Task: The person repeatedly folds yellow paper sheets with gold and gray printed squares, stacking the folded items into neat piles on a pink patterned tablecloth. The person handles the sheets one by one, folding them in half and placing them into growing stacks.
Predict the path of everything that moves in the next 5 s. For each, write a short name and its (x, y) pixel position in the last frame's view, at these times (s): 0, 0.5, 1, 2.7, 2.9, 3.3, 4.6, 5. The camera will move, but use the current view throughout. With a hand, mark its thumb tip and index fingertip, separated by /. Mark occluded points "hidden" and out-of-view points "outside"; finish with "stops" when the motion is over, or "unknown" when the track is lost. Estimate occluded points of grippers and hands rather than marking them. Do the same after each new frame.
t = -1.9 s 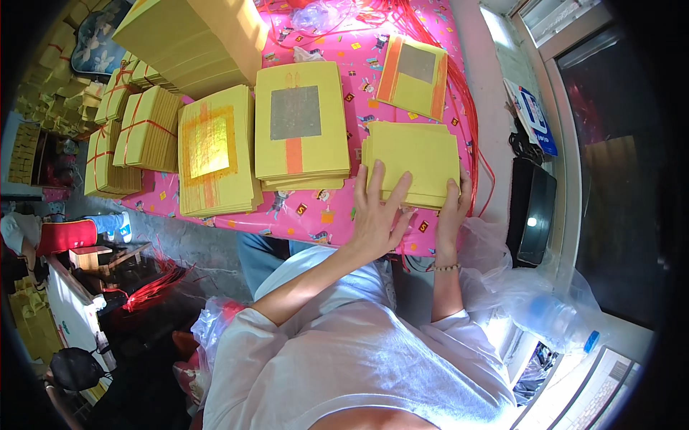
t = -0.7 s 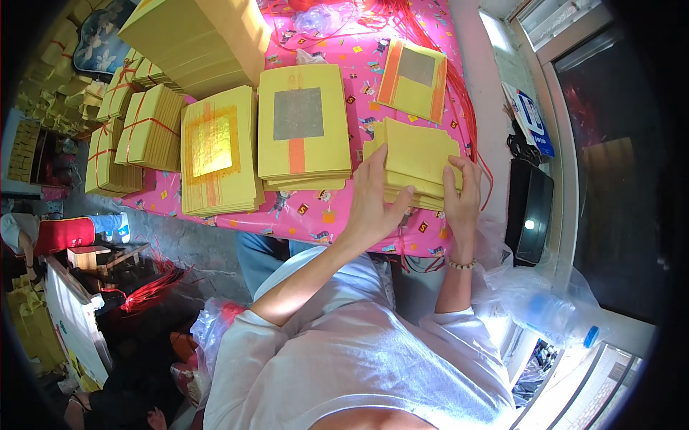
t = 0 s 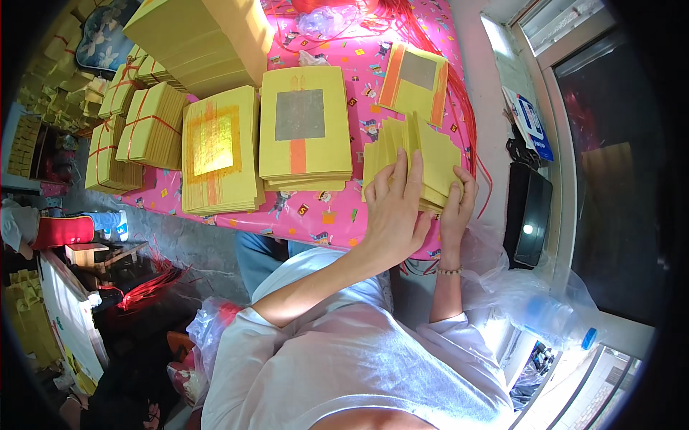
folded yellow paper bundle: (436, 158) (435, 158) (422, 143) (421, 159) (418, 164) (417, 171) (418, 155) (418, 155)
left hand: (428, 212)/(416, 155) (423, 163)/(398, 120) (373, 157)/(378, 114) (404, 149)/(394, 128) (401, 161)/(386, 133) (395, 171)/(381, 134) (320, 173)/(319, 150) (220, 211)/(200, 186)
right hand: (457, 186)/(456, 171) (453, 183)/(456, 170) (446, 167)/(480, 142) (448, 165)/(462, 150) (441, 173)/(454, 161) (435, 182)/(456, 170) (430, 180)/(435, 167) (270, 200)/(261, 186)

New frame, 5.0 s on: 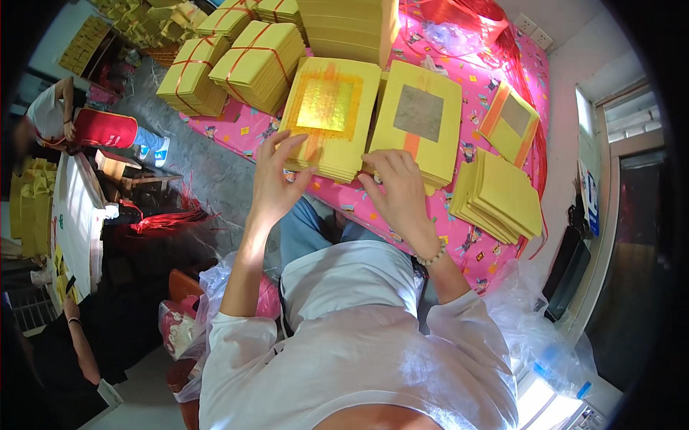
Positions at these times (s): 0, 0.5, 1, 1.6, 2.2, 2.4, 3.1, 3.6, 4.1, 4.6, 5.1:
yellow paper sheets with gray square: (418, 116) (418, 116) (418, 116) (417, 116) (417, 115) (418, 114) (420, 108) (413, 115) (419, 125) (428, 126) (420, 138)
left hand: (311, 170)/(302, 137) (305, 170)/(292, 133) (379, 166)/(386, 143) (389, 165)/(395, 150) (390, 165)/(394, 149) (390, 165)/(394, 149) (400, 142)/(407, 129) (377, 119)/(384, 106) (400, 128)/(394, 89) (413, 134)/(413, 107) (408, 114)/(415, 114)
right hand: (370, 179)/(369, 162) (366, 175)/(360, 161) (419, 174)/(425, 152) (419, 169)/(422, 160) (419, 167)/(421, 160) (419, 167)/(421, 160) (428, 150)/(441, 134) (425, 135)/(478, 110) (411, 147)/(433, 117) (434, 130)/(444, 115) (438, 136)/(430, 125)

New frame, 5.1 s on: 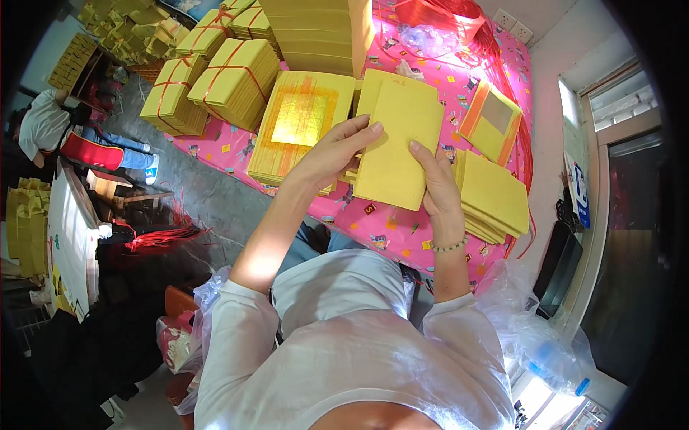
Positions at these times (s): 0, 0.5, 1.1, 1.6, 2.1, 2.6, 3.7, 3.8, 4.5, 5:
yellow paper sheets with gray square: (397, 145) (405, 142) (417, 147) (404, 151) (402, 154) (405, 163) (391, 174) (390, 183) (366, 190) (380, 179)
left hand: (379, 123)/(389, 122) (379, 134)/(387, 118) (383, 144)/(386, 123) (384, 132)/(392, 125) (387, 134)/(390, 125) (384, 156)/(383, 139) (372, 162)/(374, 146) (368, 168)/(370, 152) (351, 174)/(355, 152) (369, 165)/(373, 144)
right hand: (413, 142)/(405, 132) (407, 152)/(417, 130) (417, 162)/(419, 142) (417, 149)/(414, 134) (414, 151)/(415, 134) (419, 167)/(422, 146) (431, 159)/(421, 156) (440, 161)/(432, 165) (384, 210)/(377, 205) (388, 221)/(380, 221)

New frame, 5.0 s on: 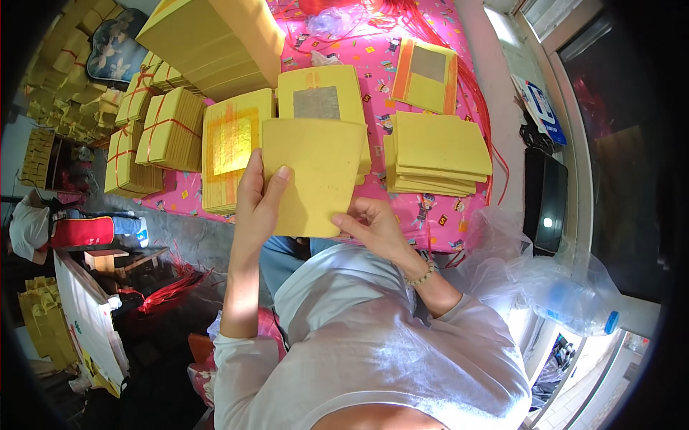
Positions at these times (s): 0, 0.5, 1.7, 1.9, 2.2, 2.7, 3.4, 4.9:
yellow paper sheets with gray square: (309, 176) (328, 178) (440, 150) (438, 149) (441, 141) (447, 139) stops
left hand: (289, 168)/(289, 147) (309, 163)/(309, 143) (416, 148)/(406, 115) (416, 143)/(401, 111) (409, 127)/(402, 111) (344, 163)/(341, 143) (246, 211)/(200, 181) (238, 209)/(228, 191)
right hand: (335, 213)/(331, 215) (350, 219)/(347, 210) (439, 173)/(454, 149) (445, 167)/(456, 148) (457, 152)/(461, 140) (405, 166)/(402, 157) (246, 109)/(245, 88) (265, 199)/(271, 188)

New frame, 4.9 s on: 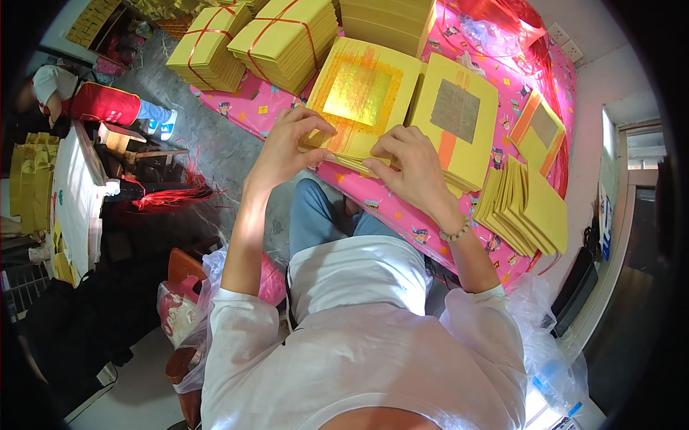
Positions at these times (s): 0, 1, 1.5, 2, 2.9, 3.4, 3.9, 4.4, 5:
yellow paper sheets with gold square: (358, 97) (358, 97) (361, 88) (350, 78) (350, 84) (351, 80) (393, 116) (386, 98) (396, 107)
left hand: (332, 158)/(330, 133) (331, 158)/(329, 130) (341, 139)/(348, 120) (287, 100)/(291, 88) (297, 106)/(285, 87) (298, 103)/(291, 80) (380, 122)/(380, 91) (373, 105)/(362, 75) (373, 92)/(378, 77)
right hand: (373, 165)/(383, 157) (372, 152)/(381, 153) (371, 143)/(381, 138) (435, 64)/(437, 50) (445, 72)/(422, 61) (446, 63)/(418, 54) (398, 86)/(369, 58) (429, 89)/(410, 71) (409, 103)/(410, 82)

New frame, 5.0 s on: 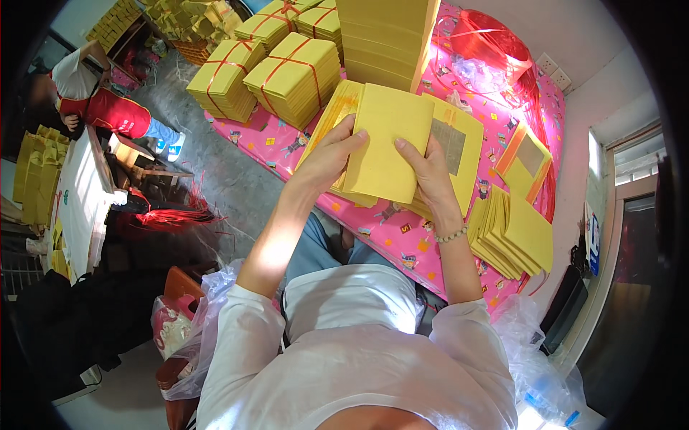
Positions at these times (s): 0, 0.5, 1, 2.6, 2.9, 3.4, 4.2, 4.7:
yellow paper sheets with gold square: (388, 143) (371, 134) (371, 132) (380, 172) (385, 185) (383, 185) (361, 164) (352, 163)
left hand: (367, 130)/(373, 116) (344, 137)/(345, 115) (352, 138)/(351, 119) (368, 167)/(372, 145) (371, 175)/(377, 152) (370, 174)/(375, 153) (342, 155)/(345, 133) (336, 155)/(338, 137)
right hand: (398, 140)/(401, 121) (373, 152)/(384, 120) (374, 151)/(383, 120) (408, 156)/(401, 159) (427, 155)/(418, 161) (417, 176)/(409, 184) (381, 196)/(373, 202) (384, 185)/(379, 187)

